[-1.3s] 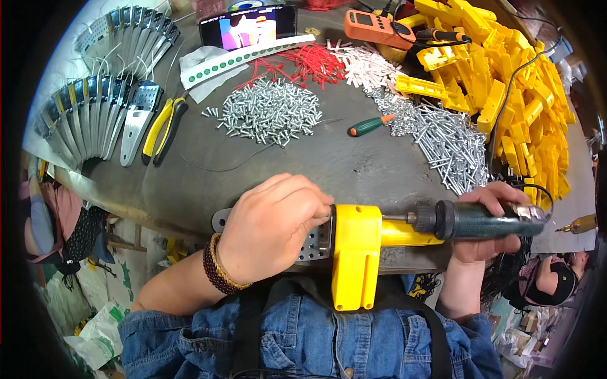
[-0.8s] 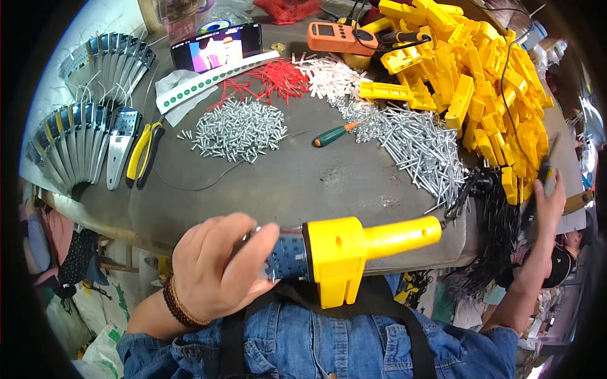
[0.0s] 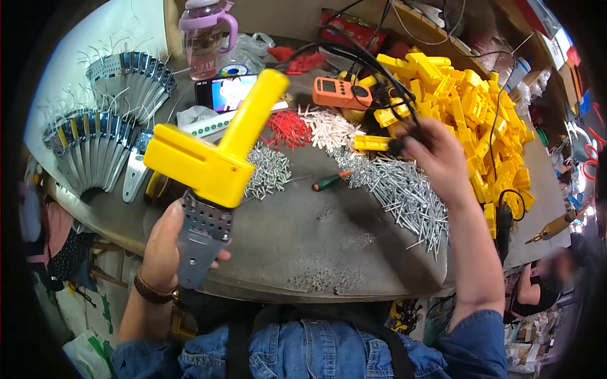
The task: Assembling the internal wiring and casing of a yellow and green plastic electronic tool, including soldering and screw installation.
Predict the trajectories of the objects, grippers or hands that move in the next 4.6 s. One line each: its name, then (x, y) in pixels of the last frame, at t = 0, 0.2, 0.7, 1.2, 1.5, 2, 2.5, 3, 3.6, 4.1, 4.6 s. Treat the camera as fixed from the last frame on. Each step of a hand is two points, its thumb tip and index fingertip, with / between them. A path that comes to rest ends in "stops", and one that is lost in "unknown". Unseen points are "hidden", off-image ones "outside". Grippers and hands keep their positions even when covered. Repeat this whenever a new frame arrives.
assembled yellow tool with metal blade and black cord: (216, 175) (201, 173) (245, 205) (247, 210) (178, 313) (132, 313) hidden hidden hidden hidden hidden
perforated metal blade with white wires: (138, 166) (138, 166) (138, 166) (138, 166) (138, 166) (138, 166) (138, 166) (127, 151) (263, 257) (273, 259) (305, 266)
black plastic ring: hidden hidden hidden hidden hidden hidden hidden hidden (403, 246) (349, 259) (321, 270)
left hand: (179, 210)/(205, 204) (183, 215)/(193, 205) (215, 239)/(211, 212) (203, 259)/(202, 225) (180, 307)/(174, 294) (93, 298)/(99, 309) (145, 283)/(144, 279) (135, 183)/(123, 179) (332, 274)/(335, 247) (338, 273)/(348, 249) (331, 288)/(340, 252)
right hand: (408, 141)/(408, 121) (351, 83)/(352, 72) (367, 80)/(364, 70) (374, 78)/(371, 65) (216, 237)/(185, 219) (394, 123)/(385, 120) (396, 120)/(391, 118) (398, 147)/(404, 142) (414, 253)/(416, 233) (358, 281)/(362, 264) (365, 269)/(365, 264)

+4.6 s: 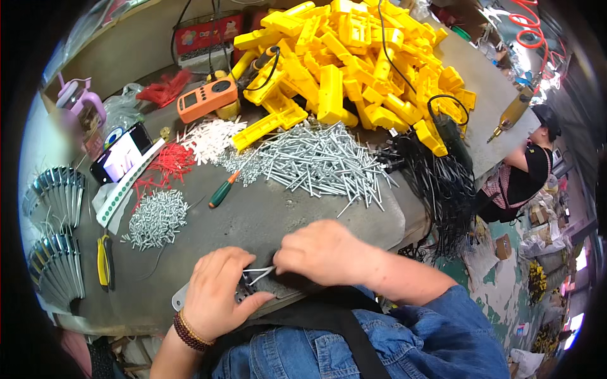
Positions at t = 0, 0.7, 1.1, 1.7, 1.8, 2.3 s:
yellow plastic casing with tube handle: hidden hidden (352, 33) (167, 271) (175, 270) (185, 277)
left hand: (266, 295)/(250, 259) (265, 299)/(247, 262) (265, 300)/(247, 261) (188, 289)/(151, 263) (179, 290)/(143, 258) (163, 298)/(151, 259)
right hand: (292, 261)/(289, 255) (384, 51)/(392, 51) (353, 38)/(357, 32) (346, 211)/(345, 207) (352, 208)/(353, 206) (325, 196)/(328, 190)

